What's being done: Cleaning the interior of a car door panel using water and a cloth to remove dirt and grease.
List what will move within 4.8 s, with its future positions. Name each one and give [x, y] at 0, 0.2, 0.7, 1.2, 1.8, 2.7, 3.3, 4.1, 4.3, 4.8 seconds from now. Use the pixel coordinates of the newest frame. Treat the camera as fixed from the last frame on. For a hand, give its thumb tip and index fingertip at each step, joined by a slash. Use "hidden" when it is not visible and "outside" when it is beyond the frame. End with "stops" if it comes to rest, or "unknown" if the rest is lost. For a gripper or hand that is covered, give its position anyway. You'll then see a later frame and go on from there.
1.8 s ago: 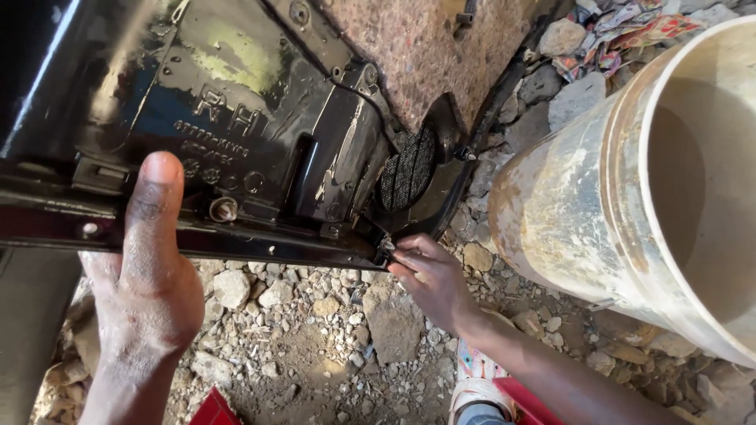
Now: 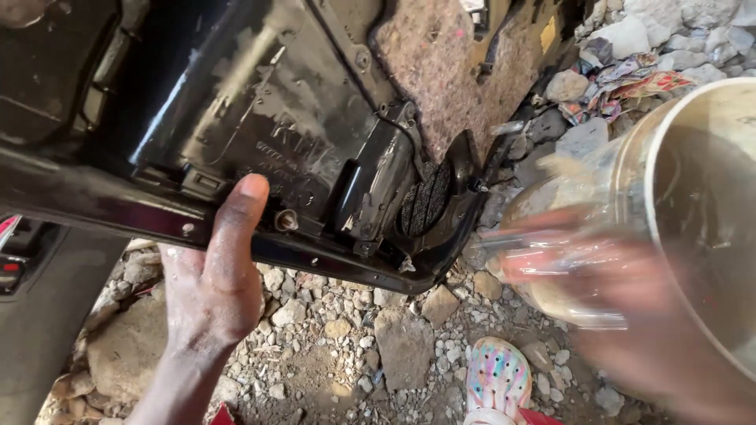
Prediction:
black car door panel with felt padding: [301, 100] [332, 97] [336, 104] [329, 105] [317, 123] [332, 132] [331, 131] [325, 133] [325, 132] [315, 135]
small dark scrubbing cloth: [520, 243] [377, 246] [389, 260] [397, 270] [398, 268] [418, 254] [401, 259] [362, 252] [416, 252] [383, 260]
left hand: [257, 198]/[244, 184] [255, 196]/[239, 151] [201, 233]/[250, 193] [204, 231]/[233, 189] [249, 190]/[237, 176] [260, 179]/[257, 173] [256, 183]/[246, 163] [253, 184]/[238, 168] [252, 206]/[255, 183] [211, 225]/[209, 197]
right hand: [555, 266]/[528, 259] [396, 267]/[384, 240] [399, 273]/[385, 257] [390, 278]/[396, 248] [387, 260]/[388, 249] [403, 257]/[408, 242] [393, 266]/[395, 251] [359, 262]/[361, 247] [406, 257]/[403, 244] [388, 271]/[378, 254]

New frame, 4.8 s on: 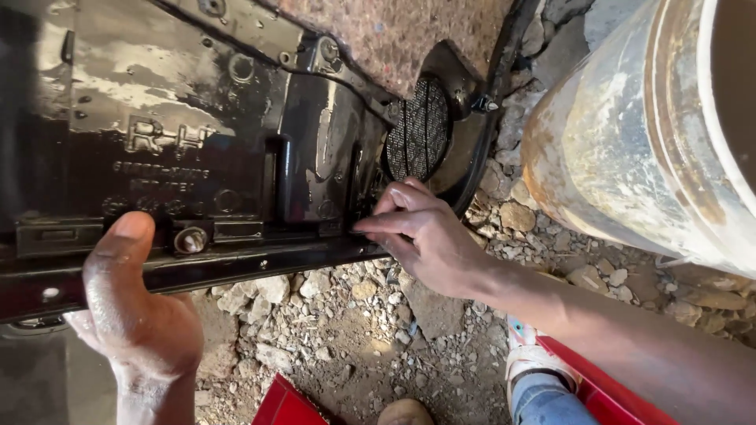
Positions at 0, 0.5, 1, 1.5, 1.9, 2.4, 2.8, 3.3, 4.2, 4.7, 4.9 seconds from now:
small dark scrubbing cloth: [369, 230] [374, 226] [376, 227] [384, 207] [373, 221] [378, 217] [377, 211] [375, 208] [377, 210] [390, 216] [376, 216]
left hand: [160, 246]/[139, 221] [151, 250]/[142, 228] [147, 248]/[137, 230] [146, 244]/[138, 252] [155, 251]/[139, 228] [151, 245]/[155, 228] [164, 257]/[153, 225] [160, 243]/[164, 214] [155, 230]/[164, 204] [157, 249]/[163, 210] [160, 251]/[160, 223]
right hand: [377, 240]/[360, 225] [390, 244]/[374, 229] [399, 270]/[375, 236] [415, 223]/[376, 206] [393, 234]/[372, 225] [408, 257]/[370, 223] [395, 250]/[366, 213] [406, 263]/[364, 215] [381, 237]/[379, 273] [421, 231]/[370, 212] [395, 249]/[366, 222]

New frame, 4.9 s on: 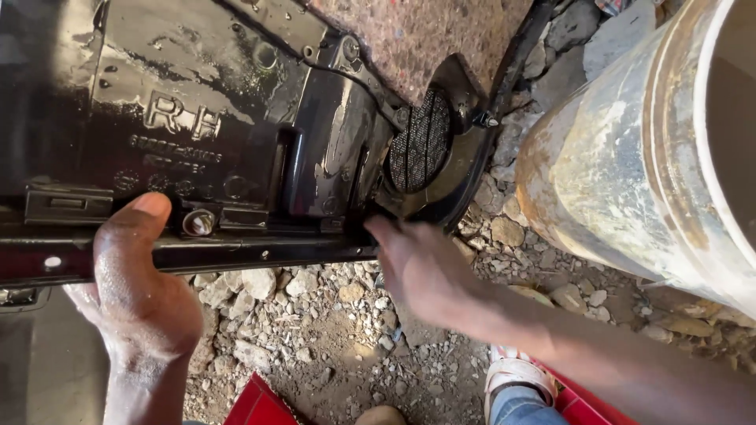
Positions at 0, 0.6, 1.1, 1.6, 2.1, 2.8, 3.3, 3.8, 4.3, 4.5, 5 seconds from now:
small dark scrubbing cloth: [373, 217] [412, 268] [389, 255] [379, 218] [374, 214] [407, 232] [406, 242] [410, 237] [408, 238] [401, 249] [411, 229]
left hand: [154, 231]/[159, 202] [152, 239]/[157, 203] [164, 226]/[163, 201] [137, 242]/[157, 205] [162, 220]/[160, 193] [158, 246]/[154, 204] [147, 240]/[135, 210] [157, 250]/[146, 209] [156, 230]/[150, 204] [154, 219]/[150, 212] [148, 224]/[150, 204]
right hand: [389, 251]/[362, 222] [422, 287]/[398, 271] [423, 272]/[379, 265] [400, 260]/[381, 224] [378, 272]/[361, 211] [425, 249]/[412, 229] [429, 257]/[406, 236] [417, 239]/[407, 227] [413, 249]/[403, 234] [408, 248]/[399, 237] [414, 244]/[407, 233]

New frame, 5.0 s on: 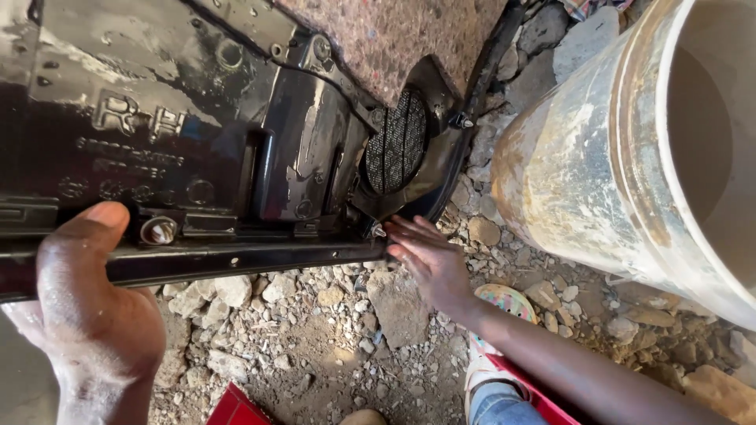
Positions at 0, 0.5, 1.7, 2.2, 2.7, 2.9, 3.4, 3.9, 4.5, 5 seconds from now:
black car door panel with felt padding: [236, 112] [234, 112] [236, 115] [233, 120] [233, 123] [235, 122] [236, 115] [231, 110] outside outside
small dark scrubbing cloth: [392, 231] [412, 229] [436, 224] [421, 245] [440, 233] [440, 231] [388, 235] [418, 205] [528, 250] [714, 96]
left hand: [112, 234]/[113, 212] [126, 239]/[116, 206] [125, 258]/[110, 212] [129, 247]/[99, 214] [125, 266]/[98, 214] [127, 259]/[103, 219] [111, 257]/[115, 219] [120, 247]/[111, 210] [41, 195]/[4, 148] [100, 220]/[118, 218]
right hand: [396, 246]/[388, 236] [410, 252]/[402, 234] [425, 230]/[422, 218] [450, 277]/[426, 238] [424, 235]/[426, 226] [425, 234]/[426, 229] [399, 244]/[386, 226] [409, 226]/[413, 220] [506, 250]/[508, 224] [716, 87]/[707, 76]

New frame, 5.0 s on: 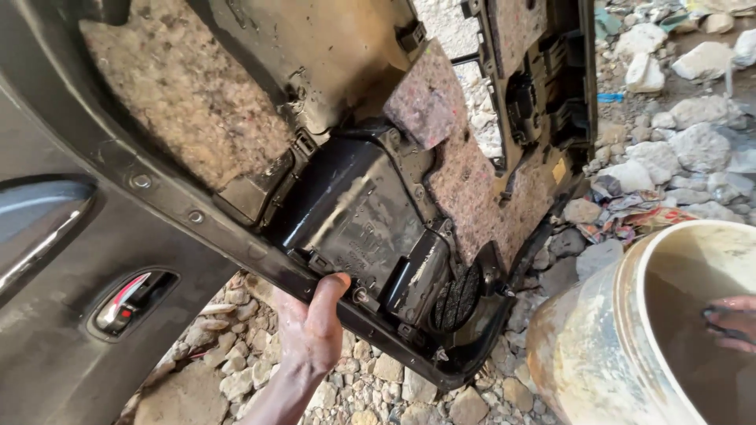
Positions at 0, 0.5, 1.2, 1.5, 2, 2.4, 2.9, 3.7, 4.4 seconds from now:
black car door panel with felt padding: [372, 130] [370, 122] [373, 107] [377, 106] [363, 112] [366, 110] [363, 113] [364, 122] [365, 128]
small dark scrubbing cloth: [716, 321] [558, 158] [432, 139] [422, 153] [421, 163] [436, 161] [434, 162] [445, 188] [437, 181]
left hand: [340, 277]/[340, 279] [348, 273]/[345, 270] [348, 265]/[347, 242] [350, 264]/[346, 252] [348, 268]/[345, 285] [349, 268]/[326, 298] [347, 267]/[313, 296] [347, 267]/[319, 294] [350, 266]/[331, 288]
right hand: [715, 314]/[706, 304] [554, 176]/[541, 153] [427, 176]/[422, 131] [420, 191]/[423, 143] [409, 208]/[431, 154] [430, 205]/[440, 160] [451, 200]/[439, 173] [434, 219]/[436, 183] [436, 190]/[443, 173]

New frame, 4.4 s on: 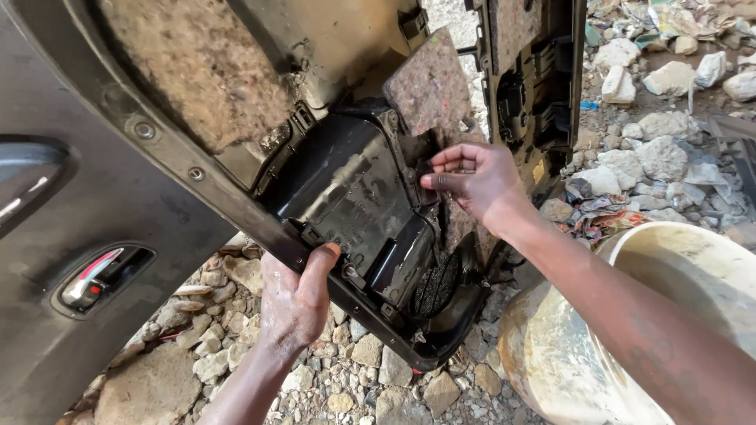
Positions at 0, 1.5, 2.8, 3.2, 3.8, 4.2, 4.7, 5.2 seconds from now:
black car door panel with felt padding: [360, 112] [358, 126] [370, 95] [378, 92] [371, 64] [357, 68] [360, 57] [385, 55]
small dark scrubbing cloth: [425, 174] [517, 157] [678, 328] [622, 178] [367, 94] [371, 67] [370, 57] [383, 70]
left hand: [336, 250]/[316, 270] [334, 251]/[304, 276] [336, 241]/[324, 265] [343, 256]/[335, 232] [341, 247]/[332, 225] [346, 250]/[310, 209] [343, 239]/[285, 215] [343, 254]/[321, 210]
right hand: [423, 182]/[431, 166] [516, 168]/[495, 139] [650, 313]/[658, 325] [623, 165]/[617, 153] [381, 132]/[369, 130] [362, 91]/[406, 120] [351, 104]/[365, 107] [363, 120]/[360, 109]

